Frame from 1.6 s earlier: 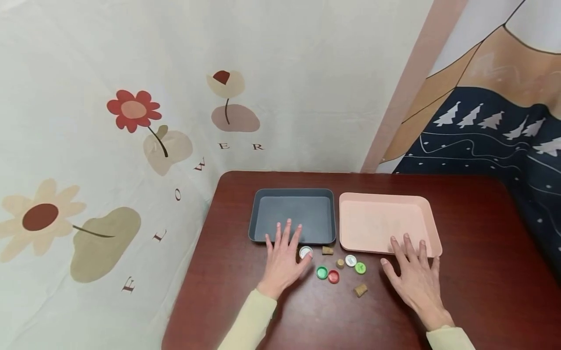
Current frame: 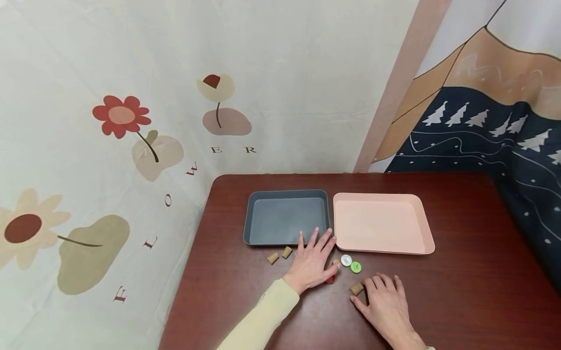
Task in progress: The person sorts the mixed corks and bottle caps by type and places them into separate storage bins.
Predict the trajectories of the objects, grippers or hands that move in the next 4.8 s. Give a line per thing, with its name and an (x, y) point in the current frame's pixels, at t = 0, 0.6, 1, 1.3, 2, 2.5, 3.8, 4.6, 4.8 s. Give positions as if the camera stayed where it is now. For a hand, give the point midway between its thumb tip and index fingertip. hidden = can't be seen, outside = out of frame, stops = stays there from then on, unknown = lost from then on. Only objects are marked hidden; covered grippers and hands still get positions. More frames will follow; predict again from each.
brown cork: (357, 289) (362, 284) (371, 272) (378, 255) (372, 221) (365, 223) stops
right hand: (351, 294) (358, 287) (366, 275) (374, 257) (367, 223) (360, 224) (365, 253) (350, 269) (349, 269)

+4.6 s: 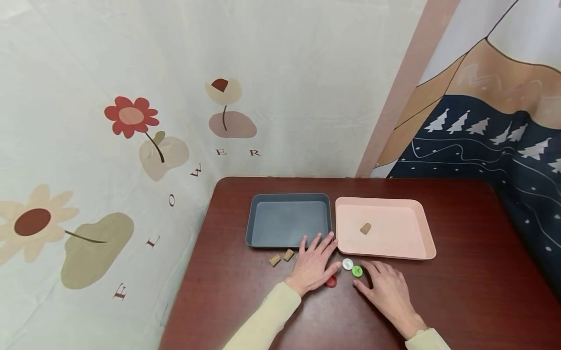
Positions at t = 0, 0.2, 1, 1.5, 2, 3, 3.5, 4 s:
light green bottle cap: (357, 271) (357, 271) (360, 272) (370, 266) (380, 255) (390, 228) (382, 226) (378, 229)
right hand: (351, 273) (351, 273) (354, 274) (364, 269) (374, 258) (385, 231) (376, 227) (373, 230)

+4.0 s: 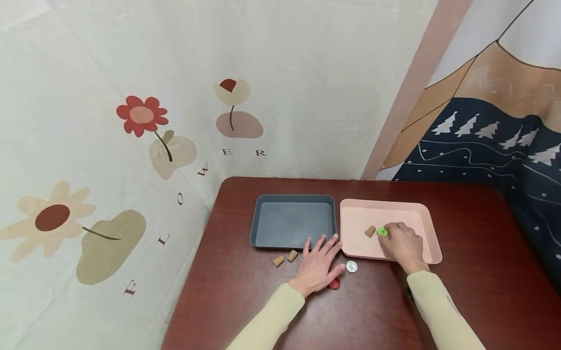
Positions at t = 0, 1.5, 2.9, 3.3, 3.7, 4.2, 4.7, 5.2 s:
light green bottle cap: (382, 231) (381, 233) hidden hidden hidden (365, 276) stops
brown cork: hidden hidden (341, 270) (341, 269) (345, 268) (365, 257) (386, 238) (384, 230)
left hand: (336, 255) (335, 254) (310, 244) (301, 250) (303, 251) (333, 257) (341, 259) (340, 260)
right hand: (378, 232) (376, 233) (342, 273) (335, 272) (339, 270) (363, 260) (384, 242) (380, 229)

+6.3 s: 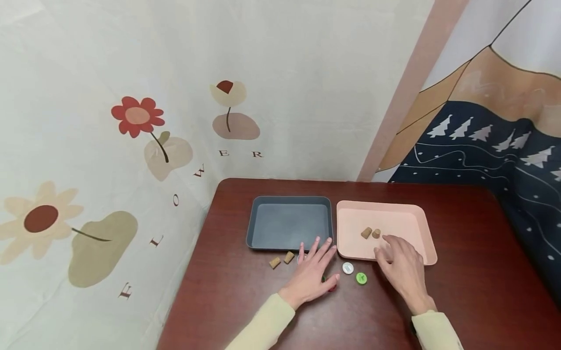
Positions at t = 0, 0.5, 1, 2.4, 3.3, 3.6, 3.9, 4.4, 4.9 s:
brown cork: (325, 259) (325, 259) (325, 259) (325, 259) (331, 258) (343, 252) (351, 242) (358, 233) (359, 234)
left hand: (329, 262) (296, 256) (290, 252) (319, 260) (320, 259) (333, 253) (340, 244) (348, 233) (347, 233)
right hand: (374, 244) (377, 251) (378, 248) (411, 242) stops

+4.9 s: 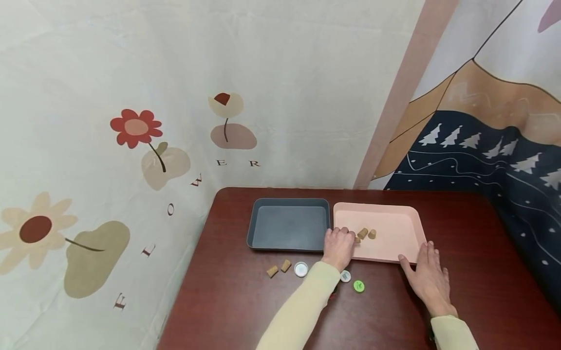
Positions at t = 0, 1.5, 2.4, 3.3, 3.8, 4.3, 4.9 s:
brown cork: (272, 271) (272, 271) (272, 271) (272, 270) (275, 268) (276, 269) (286, 264)
left hand: (344, 240) (297, 246) (264, 272) (260, 277) (265, 271) (266, 273) (277, 268)

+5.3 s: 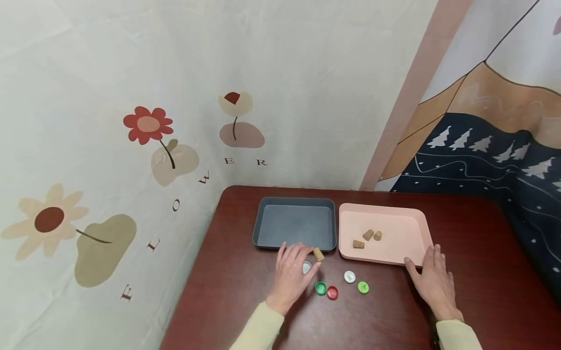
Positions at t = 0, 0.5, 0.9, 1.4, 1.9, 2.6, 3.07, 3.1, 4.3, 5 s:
brown cork: (318, 255) (342, 248) (349, 243) (353, 246) (343, 248) stops
left hand: (309, 258) (333, 250) (339, 244) (343, 249) (342, 244) (311, 247) (299, 263) (298, 264) (282, 267) (291, 270)

